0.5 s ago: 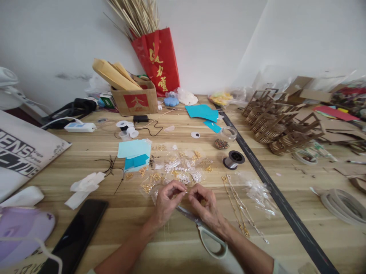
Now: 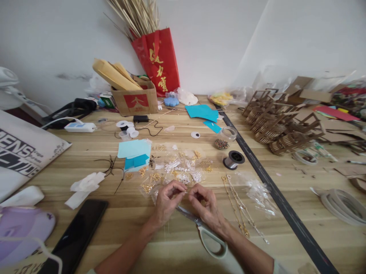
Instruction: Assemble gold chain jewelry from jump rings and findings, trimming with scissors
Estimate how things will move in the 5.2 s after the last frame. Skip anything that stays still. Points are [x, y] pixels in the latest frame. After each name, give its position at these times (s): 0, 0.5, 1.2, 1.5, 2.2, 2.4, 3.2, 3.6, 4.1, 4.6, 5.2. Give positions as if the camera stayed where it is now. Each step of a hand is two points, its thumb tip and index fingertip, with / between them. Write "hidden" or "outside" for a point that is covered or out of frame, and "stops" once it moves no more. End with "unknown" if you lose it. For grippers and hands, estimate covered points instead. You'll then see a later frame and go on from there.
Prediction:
right hand: [190, 196]/[191, 202] [189, 196]/[191, 202] [189, 194]/[190, 199] [189, 194]/[190, 199] [188, 192]/[188, 196] stops

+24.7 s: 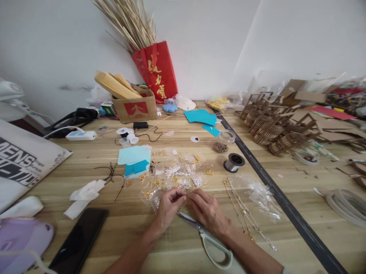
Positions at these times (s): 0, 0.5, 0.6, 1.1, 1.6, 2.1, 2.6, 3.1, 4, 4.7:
left hand: [188, 197]/[187, 198] [188, 196]/[188, 198] [188, 197]/[188, 198] [188, 197]/[187, 201] [186, 194]/[185, 197] [182, 192]/[183, 196] [180, 193]/[182, 196] [185, 197]/[186, 201] [186, 198]/[187, 203] [183, 194]/[183, 198]
right hand: [191, 202]/[185, 201] [192, 200]/[186, 199] [191, 200]/[186, 200] [191, 201]/[186, 201] [189, 203]/[184, 192] [191, 200]/[188, 201] [191, 200]/[188, 197] [188, 202]/[187, 203] [187, 203]/[189, 202] [187, 203]/[188, 199]

